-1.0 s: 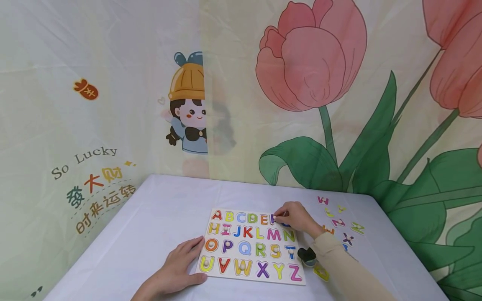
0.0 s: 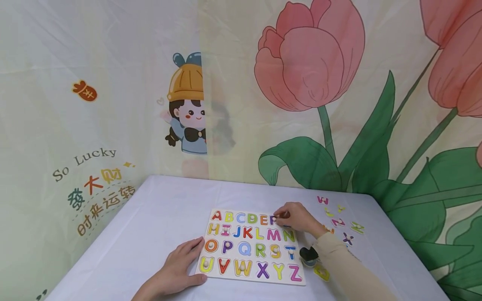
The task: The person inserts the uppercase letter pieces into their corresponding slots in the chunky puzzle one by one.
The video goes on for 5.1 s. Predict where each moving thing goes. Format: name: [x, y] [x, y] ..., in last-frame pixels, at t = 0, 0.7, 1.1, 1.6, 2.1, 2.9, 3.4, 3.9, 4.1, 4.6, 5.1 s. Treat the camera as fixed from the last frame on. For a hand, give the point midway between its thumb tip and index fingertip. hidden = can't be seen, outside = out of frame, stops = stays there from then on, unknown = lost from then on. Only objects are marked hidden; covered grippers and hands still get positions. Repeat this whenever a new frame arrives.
orange letter E piece: [331, 230] [331, 230] [328, 228] [328, 229] [317, 227] [278, 219] [266, 219] stops
right hand: [275, 219] [324, 223] [328, 230] [326, 231] [316, 227] [277, 219] [264, 218] [261, 219] [260, 220] [263, 217] [304, 202]

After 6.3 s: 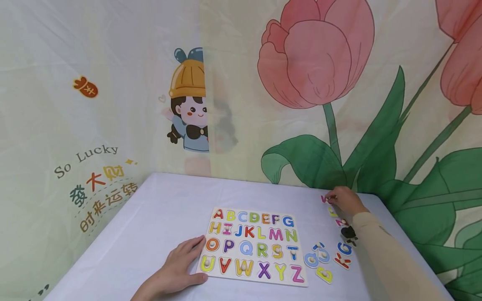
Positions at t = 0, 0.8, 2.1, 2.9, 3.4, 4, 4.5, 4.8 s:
pink letter M piece: [325, 199] [321, 202] [320, 203] [318, 204] [306, 213] [280, 230] [275, 233] [275, 233]
right hand: [326, 201] [320, 203] [319, 204] [319, 203] [306, 214] [280, 231] [273, 234] [273, 235]

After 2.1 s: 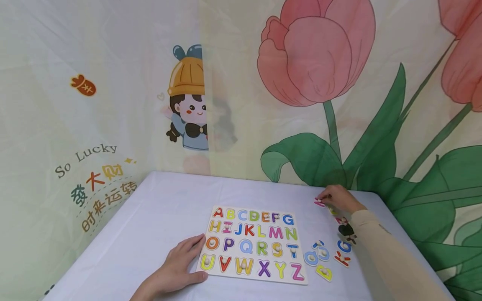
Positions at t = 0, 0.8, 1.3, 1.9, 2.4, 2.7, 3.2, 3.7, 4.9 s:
pink letter M piece: [320, 201] [318, 202] [306, 211] [280, 228] [275, 232] stops
yellow-green letter L piece: [333, 212] [333, 212] [333, 212] [333, 212] [333, 212] [333, 212] [333, 212] [333, 209] [316, 215]
right hand: [319, 202] [318, 201] [306, 212] [280, 229] [273, 233] [273, 233] [283, 225] [329, 210] [313, 213]

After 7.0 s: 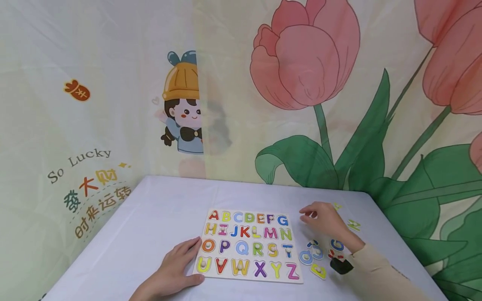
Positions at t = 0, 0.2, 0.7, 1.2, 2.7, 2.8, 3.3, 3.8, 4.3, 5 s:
pink letter Z piece: [334, 220] [334, 220] [334, 220] [334, 219] [332, 220] [332, 219] [311, 219] [287, 236] [293, 265] [291, 271]
right hand: [299, 217] [319, 215] [338, 218] [334, 222] [332, 223] [332, 223] [310, 222] [285, 239] [289, 266] [288, 276]

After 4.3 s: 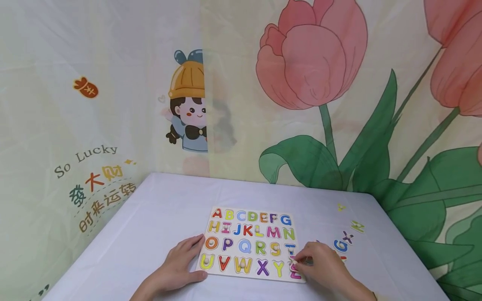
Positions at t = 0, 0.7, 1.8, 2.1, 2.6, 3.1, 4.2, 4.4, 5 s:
light blue letter Q piece: hidden hidden [308, 257] [308, 257] [301, 250] [272, 245] [244, 245] stops
right hand: [292, 266] [291, 275] [307, 259] [305, 259] [299, 253] [267, 247] [239, 247] [247, 243] [318, 249]

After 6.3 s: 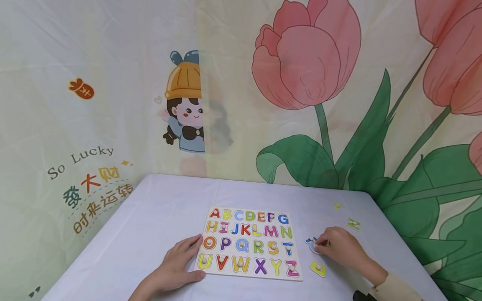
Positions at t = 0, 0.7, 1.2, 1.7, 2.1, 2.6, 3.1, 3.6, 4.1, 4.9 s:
light blue letter C piece: [316, 248] [316, 250] [316, 250] [284, 224] [248, 215] [238, 216] stops
right hand: [314, 250] [313, 249] [312, 251] [281, 226] [246, 215] [236, 215] [237, 214] [293, 232] [310, 240] [308, 240]

